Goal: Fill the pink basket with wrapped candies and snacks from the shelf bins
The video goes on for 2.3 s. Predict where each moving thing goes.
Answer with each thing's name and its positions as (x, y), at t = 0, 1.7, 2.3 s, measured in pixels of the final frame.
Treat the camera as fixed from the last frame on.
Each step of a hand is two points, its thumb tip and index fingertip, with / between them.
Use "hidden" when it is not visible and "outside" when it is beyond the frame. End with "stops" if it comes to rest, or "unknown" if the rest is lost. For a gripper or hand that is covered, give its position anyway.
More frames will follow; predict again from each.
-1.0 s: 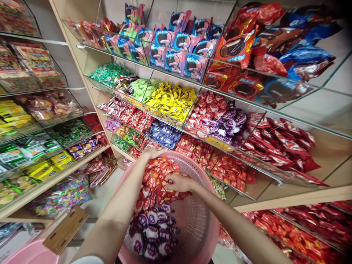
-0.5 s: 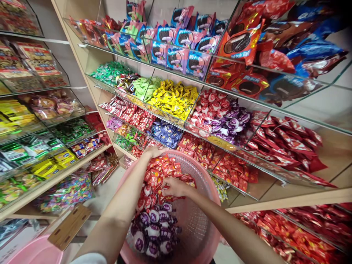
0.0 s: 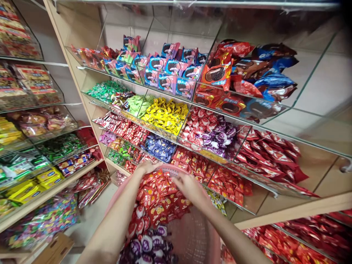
pink plastic basket: (164, 229) hidden (164, 239)
right hand: (174, 178)/(177, 183) (182, 180)/(178, 180) (174, 195)/(176, 190)

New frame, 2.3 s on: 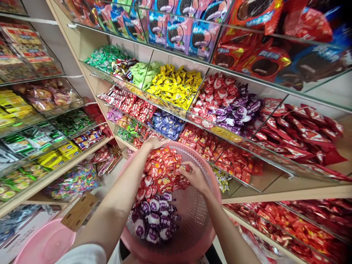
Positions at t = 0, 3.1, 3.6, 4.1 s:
small red snack packet: hidden (188, 169) (178, 167) hidden
right hand: (180, 169)/(182, 165) (190, 160)/(190, 163) (172, 168)/(171, 172) (197, 147)/(194, 146)

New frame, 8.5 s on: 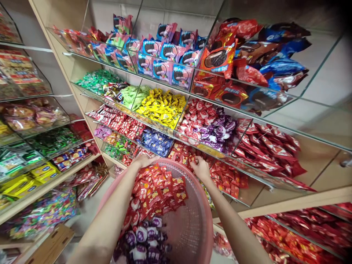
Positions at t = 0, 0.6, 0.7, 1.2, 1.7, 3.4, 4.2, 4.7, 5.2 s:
small red snack packet: (194, 160) (184, 177) (183, 178) (178, 184) (174, 185) hidden hidden hidden hidden
small red snack packets: hidden hidden hidden hidden hidden hidden (179, 193) (177, 197) (181, 205)
right hand: (193, 162)/(193, 160) (187, 175)/(188, 171) (184, 177)/(185, 171) (177, 184)/(178, 179) (176, 184)/(175, 181) unknown

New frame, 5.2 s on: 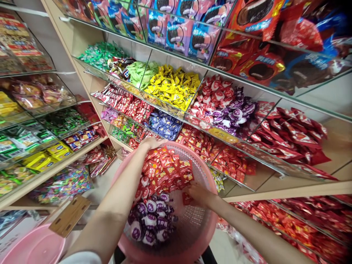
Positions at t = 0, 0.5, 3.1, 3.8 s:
small red snack packet: hidden hidden (191, 137) (180, 192)
right hand: (190, 201)/(184, 195) (188, 199)/(184, 193) (188, 137)/(187, 138) (181, 187)/(184, 189)

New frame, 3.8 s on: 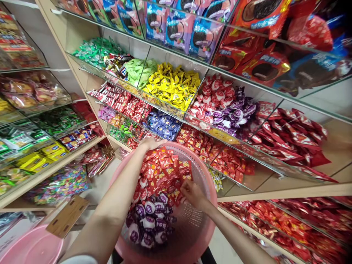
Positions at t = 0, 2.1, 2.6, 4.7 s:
small red snack packet: hidden (197, 157) (188, 185) hidden
right hand: (180, 189)/(183, 190) (200, 150)/(199, 153) (192, 178)/(187, 174) (194, 145)/(201, 143)

